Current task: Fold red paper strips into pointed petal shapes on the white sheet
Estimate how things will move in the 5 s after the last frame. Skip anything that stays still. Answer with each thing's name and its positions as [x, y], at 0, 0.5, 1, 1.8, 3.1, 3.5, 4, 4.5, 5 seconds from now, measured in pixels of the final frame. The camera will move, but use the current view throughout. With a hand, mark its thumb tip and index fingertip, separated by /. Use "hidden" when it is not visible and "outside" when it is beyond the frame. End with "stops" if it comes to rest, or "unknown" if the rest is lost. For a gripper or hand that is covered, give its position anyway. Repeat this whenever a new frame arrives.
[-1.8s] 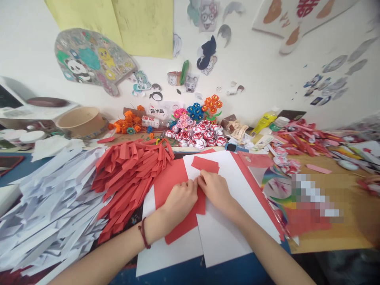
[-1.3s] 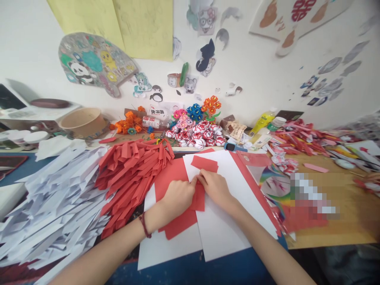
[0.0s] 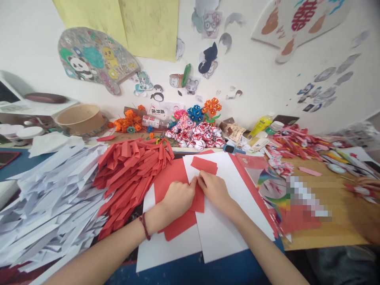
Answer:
left hand: [187, 191]/[194, 177] [186, 191]/[192, 182] [192, 182]/[188, 184] [195, 178]/[193, 182] [192, 179]/[188, 184] [192, 180]/[187, 185] [191, 183]/[189, 186] [191, 185]/[191, 190] [194, 187]/[194, 187]
right hand: [199, 178]/[202, 183] [199, 178]/[202, 183] [199, 178]/[202, 183] [198, 177]/[202, 182] [198, 178]/[209, 186] [199, 181]/[207, 189] [203, 182]/[206, 188] [208, 188]/[202, 182] [207, 188]/[200, 180]

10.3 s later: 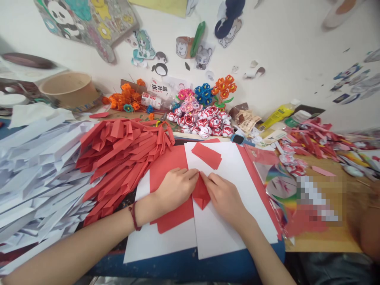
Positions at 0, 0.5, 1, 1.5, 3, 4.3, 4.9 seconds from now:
left hand: [193, 180]/[195, 181] [193, 183]/[194, 184] [194, 185]/[198, 184] [189, 181]/[197, 179] [190, 184]/[199, 181] [188, 186]/[199, 180] [189, 187]/[195, 185]
right hand: [210, 185]/[201, 173] [210, 184]/[201, 174] [208, 183]/[202, 174] [207, 184]/[200, 176] [207, 182]/[201, 174] [198, 173]/[207, 173] [199, 174]/[207, 173]

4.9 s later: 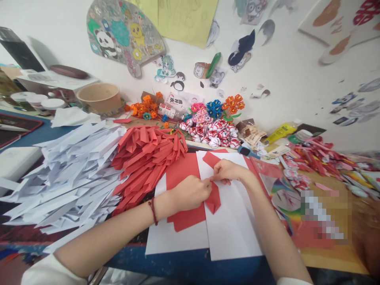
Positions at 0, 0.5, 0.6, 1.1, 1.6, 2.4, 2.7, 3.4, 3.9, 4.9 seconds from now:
red paper strip with folded corners: [213, 198] [212, 196] [212, 196] [221, 196] [215, 198] [215, 201] [216, 205] [203, 167] [202, 170] [199, 171]
left hand: [202, 191]/[207, 190] [202, 190]/[199, 191] [202, 183]/[202, 184] [212, 190]/[205, 187] [206, 181]/[204, 183] [199, 178]/[199, 181] [200, 179]/[201, 182] [196, 164]/[196, 163] [198, 170]/[196, 164] [189, 165]/[193, 165]
right hand: [210, 180]/[218, 180] [211, 180]/[219, 179] [211, 180]/[219, 179] [212, 181]/[218, 181] [211, 180]/[212, 179] [217, 190]/[215, 187] [218, 195]/[216, 190] [210, 165]/[213, 165] [208, 166]/[210, 166] [206, 171]/[207, 168]

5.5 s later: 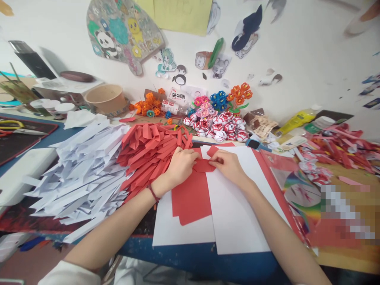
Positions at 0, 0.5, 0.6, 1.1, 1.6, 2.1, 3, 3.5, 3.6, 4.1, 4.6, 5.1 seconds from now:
left hand: [194, 159]/[199, 161] [195, 162]/[202, 163] [197, 163]/[203, 163] [198, 165]/[199, 167] [200, 167]/[197, 169] [199, 166]/[197, 168] [196, 163]/[192, 167] [201, 162]/[198, 163] [201, 162]/[198, 161] [201, 163]/[198, 162] [207, 164]/[204, 168] [201, 163]/[199, 167]

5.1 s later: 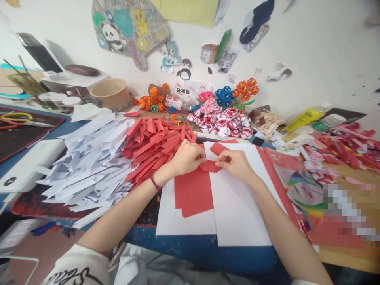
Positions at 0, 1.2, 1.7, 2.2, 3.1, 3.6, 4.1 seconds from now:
left hand: [204, 158]/[202, 162] [207, 165]/[199, 165] [203, 162]/[201, 162] [203, 159]/[207, 160] [206, 163]/[204, 163] [206, 165]/[204, 165] [204, 167]/[203, 167]
right hand: [215, 163]/[218, 163] [221, 154]/[219, 153] [215, 164]/[218, 163] [216, 162]/[215, 162] [217, 162]/[212, 161] [217, 163]/[215, 167] [216, 165]/[214, 168]

